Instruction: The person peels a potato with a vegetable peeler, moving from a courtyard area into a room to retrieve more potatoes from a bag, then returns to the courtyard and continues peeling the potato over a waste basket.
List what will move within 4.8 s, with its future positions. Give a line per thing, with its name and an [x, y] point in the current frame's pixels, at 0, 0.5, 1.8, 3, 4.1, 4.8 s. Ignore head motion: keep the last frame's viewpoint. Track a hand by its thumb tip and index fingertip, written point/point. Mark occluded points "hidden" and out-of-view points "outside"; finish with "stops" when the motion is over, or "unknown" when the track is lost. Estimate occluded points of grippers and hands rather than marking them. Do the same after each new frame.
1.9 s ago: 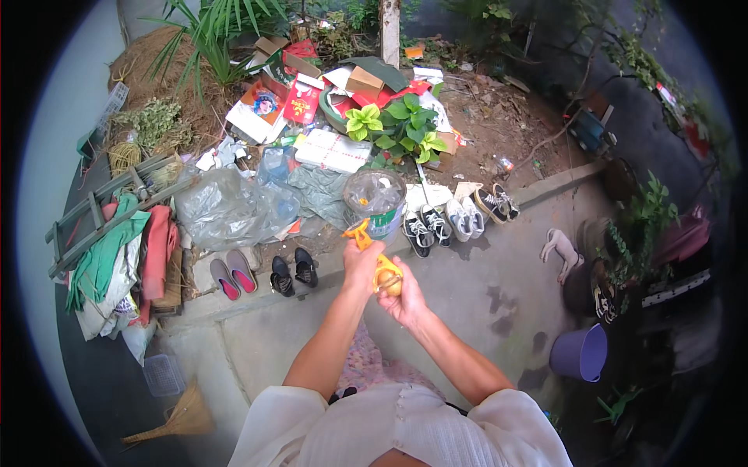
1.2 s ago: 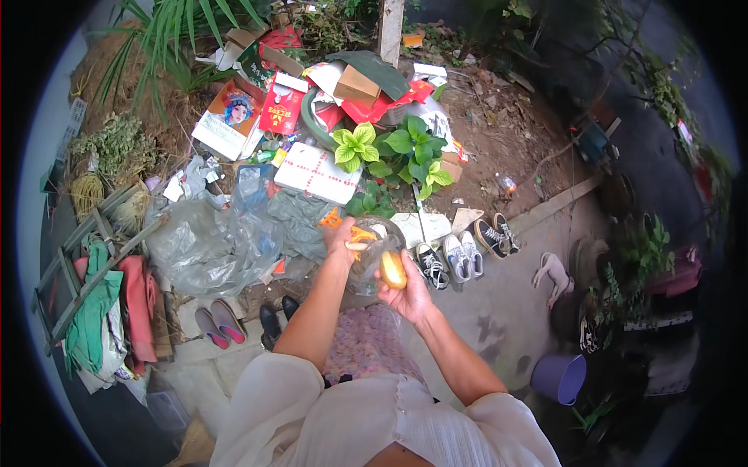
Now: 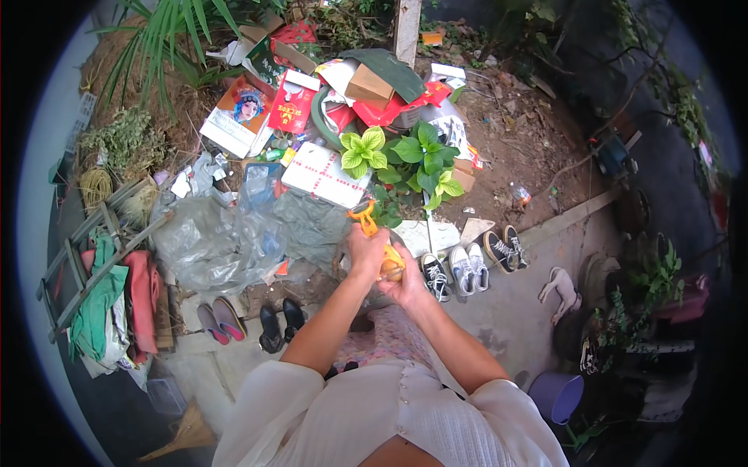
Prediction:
orange double-ended vegetable peeler: [376, 237] [351, 242] [378, 243] [367, 244] [351, 227] [370, 239]
small potato, peeled yellow: [393, 269] [398, 278] [396, 275] [391, 281] [400, 284] [389, 279]
left hand: [383, 226]/[374, 221] [356, 229]/[351, 229] [388, 232]/[379, 227] [371, 231]/[365, 228] [363, 217]/[352, 216] [375, 223]/[372, 220]
right hand: [399, 240]/[383, 249] [407, 257]/[389, 270] [408, 252]/[387, 258] [402, 261]/[388, 269] [411, 263]/[395, 269] [382, 283]/[388, 267]

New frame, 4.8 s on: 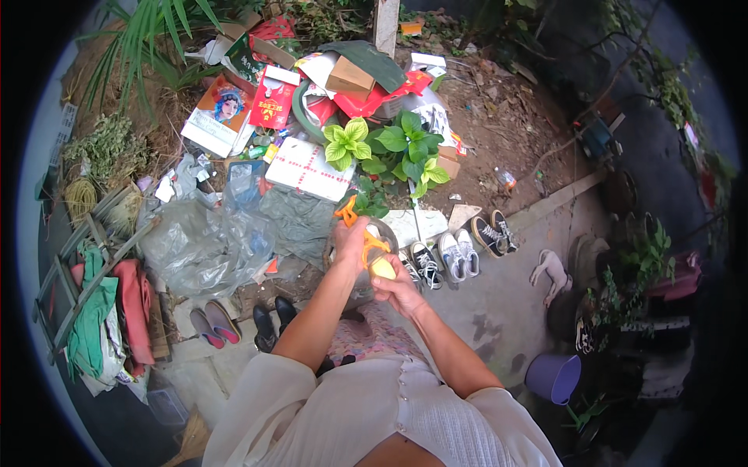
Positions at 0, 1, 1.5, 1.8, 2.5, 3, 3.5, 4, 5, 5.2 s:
orange double-ended vegetable peeler: [361, 230] [339, 230] [366, 242] [353, 226] [349, 222] [359, 225] [371, 251] [375, 241] [372, 233] [371, 231]
small potato, peeled yellow: [383, 270] [390, 278] [387, 275] [388, 276] [382, 284] [385, 284] [390, 281] [394, 285] [396, 276] [395, 278]
left hand: [365, 214]/[362, 211] [345, 218]/[337, 218] [370, 227]/[362, 226] [356, 213]/[347, 213] [348, 204]/[343, 205] [366, 209]/[358, 207] [378, 238]/[367, 235] [378, 225]/[376, 227] [370, 213]/[362, 213] [374, 216]/[366, 215]
right hand: [376, 274]/[381, 258] [401, 255]/[380, 271] [397, 249]/[380, 254] [397, 256]/[379, 265] [393, 264]/[377, 268] [401, 258]/[375, 267] [407, 249]/[379, 256] [409, 256]/[388, 266] [405, 246]/[388, 257] [406, 247]/[384, 265]

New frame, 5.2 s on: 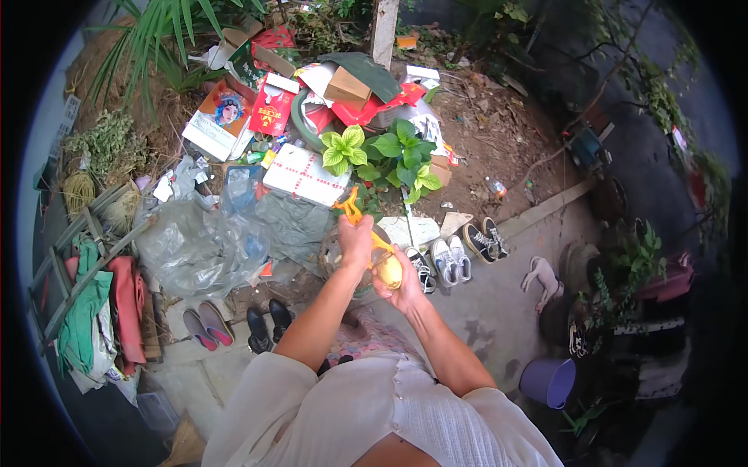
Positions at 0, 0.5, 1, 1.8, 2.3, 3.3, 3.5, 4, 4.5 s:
orange double-ended vegetable peeler: [366, 228] [366, 233] [366, 231] [364, 233] [340, 215] [357, 229] [370, 232] [364, 236] [346, 225]
small potato, peeled yellow: [390, 271] [392, 265] [392, 269] [393, 263] [404, 254] [391, 271] [387, 270] [387, 273] [395, 270]
left hand: [369, 212]/[362, 213] [366, 216]/[359, 214] [365, 215]/[358, 213] [368, 220]/[361, 220] [343, 199]/[334, 196] [362, 215]/[358, 215] [373, 215]/[367, 214] [369, 218]/[365, 215] [350, 211]/[346, 212]
right hand: [400, 241]/[380, 259] [400, 242]/[382, 250] [406, 247]/[382, 257] [399, 245]/[387, 247] [418, 242]/[406, 242] [391, 264]/[388, 257] [380, 282]/[382, 259] [387, 271]/[381, 255] [399, 268]/[384, 254]

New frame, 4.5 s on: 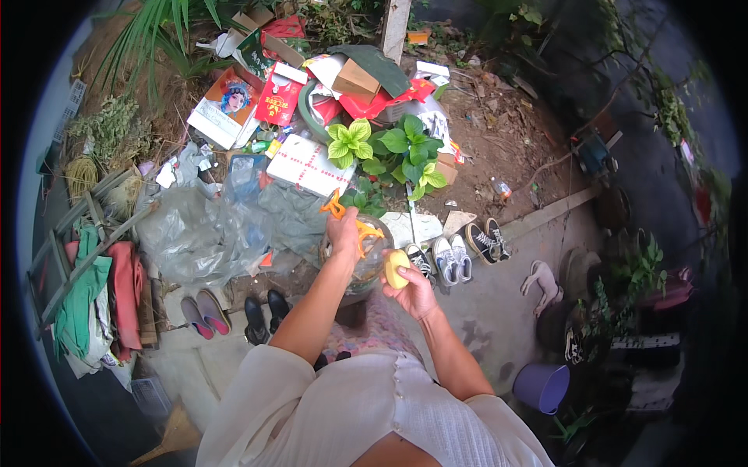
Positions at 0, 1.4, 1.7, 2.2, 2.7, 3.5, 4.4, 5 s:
orange double-ended vegetable peeler: [349, 219] [351, 217] [350, 221] [355, 220] [365, 226] [375, 222] [308, 215] [403, 297]
small potato, peeled yellow: [397, 269] [387, 269] [395, 262] [404, 266] [397, 260] [393, 264] [387, 273] [413, 354]
left hand: [355, 206]/[350, 207] [359, 206]/[349, 206] [357, 204]/[352, 204] [363, 206]/[359, 207] [373, 209]/[366, 209] [383, 209]/[374, 202] [316, 203]/[310, 201] [414, 295]/[414, 300]
right hand: [402, 267]/[387, 252] [378, 274]/[393, 249] [398, 255]/[392, 247] [419, 250]/[397, 254] [407, 250]/[394, 244] [409, 241]/[395, 241] [396, 268]/[380, 257] [432, 345]/[425, 336]

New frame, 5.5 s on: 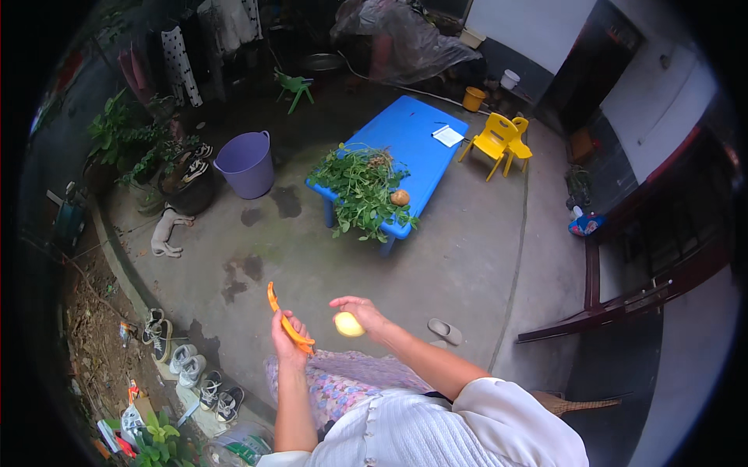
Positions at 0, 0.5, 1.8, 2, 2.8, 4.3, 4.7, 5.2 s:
orange double-ended vegetable peeler: [286, 323] [361, 247] [429, 174] [436, 163] [517, 140] [565, 108] [571, 102] [568, 92]
small potato, peeled yellow: [348, 325] [428, 270] [469, 229] [485, 221] [539, 163] [579, 123] [579, 114] [572, 100]
large brown unpeeled potato: [400, 197] [400, 197] [437, 173] [444, 162] [523, 140] [567, 108] [573, 103] [570, 93]
left hand: [276, 308]/[288, 313] [373, 237]/[367, 242] [427, 161]/[440, 169] [436, 150]/[448, 161] [518, 130]/[526, 143] [562, 102]/[567, 109] [571, 100]/[573, 105] [569, 90]/[570, 95]
right hand: [341, 305]/[331, 303] [432, 253]/[428, 252] [470, 220]/[465, 220] [488, 213]/[483, 212] [541, 158]/[539, 157] [578, 119]/[576, 119] [577, 111]/[576, 111] [571, 98]/[570, 97]

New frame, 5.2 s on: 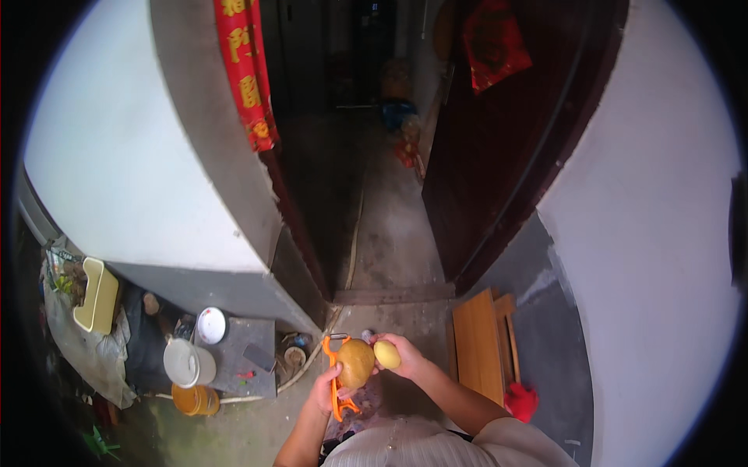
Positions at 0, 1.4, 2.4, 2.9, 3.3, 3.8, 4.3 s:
orange double-ended vegetable peeler: [334, 378] [331, 124] [342, 85] [362, 89] [373, 105] [391, 147] [404, 158]
small potato, peeled yellow: [387, 354] [365, 126] [355, 94] [364, 100] [367, 116] [378, 159] [390, 152]
large brown unpeeled potato: [354, 363] [340, 115] [351, 82] [371, 88] [380, 104] [396, 147] [411, 155]
left hand: [337, 360]/[361, 358] [331, 115]/[340, 124] [346, 83]/[348, 88] [369, 88]/[371, 94] [378, 105]/[384, 112] [396, 148]/[401, 151] [408, 158]/[411, 160]
right hand: [381, 335]/[373, 337] [363, 120]/[359, 121] [357, 91]/[355, 91] [364, 100]/[366, 99] [372, 116]/[374, 118] [386, 157]/[388, 160] [394, 152]/[401, 151]

